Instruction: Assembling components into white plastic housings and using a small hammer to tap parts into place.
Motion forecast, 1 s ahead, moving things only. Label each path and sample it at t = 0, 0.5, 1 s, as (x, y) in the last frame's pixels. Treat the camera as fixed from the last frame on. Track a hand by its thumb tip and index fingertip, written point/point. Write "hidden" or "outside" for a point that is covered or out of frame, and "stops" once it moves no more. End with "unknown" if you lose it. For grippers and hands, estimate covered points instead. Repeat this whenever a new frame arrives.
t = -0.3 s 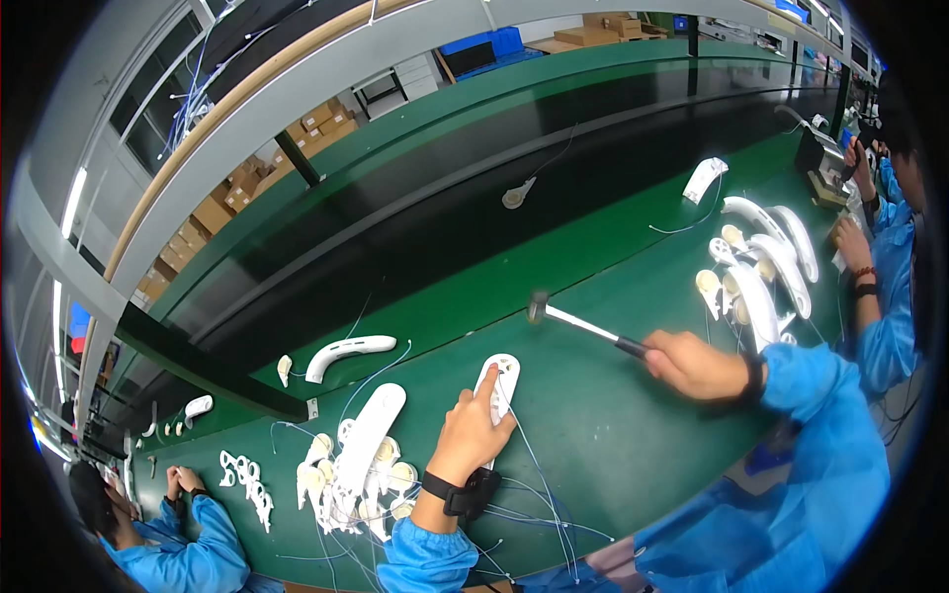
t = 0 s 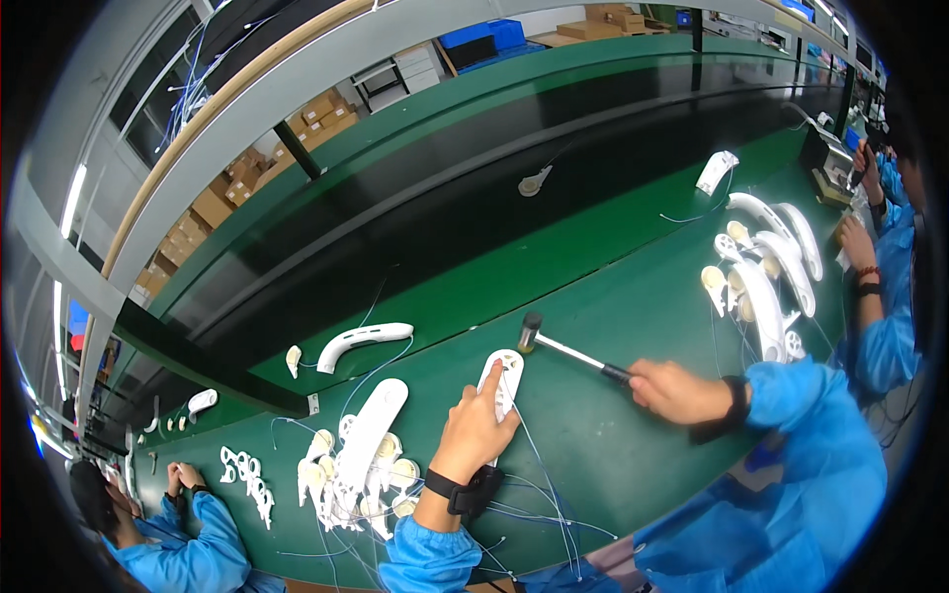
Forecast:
small hammer with black grip: (581, 357) (587, 366) (592, 374)
white curved plastic housing with wire: (500, 388) (553, 364) (527, 232)
left hand: (509, 416)/(494, 361) (557, 395)/(527, 312) (383, 326)/(369, 314)
right hand: (633, 382)/(633, 381) (585, 334)/(572, 322) (568, 181)/(566, 176)

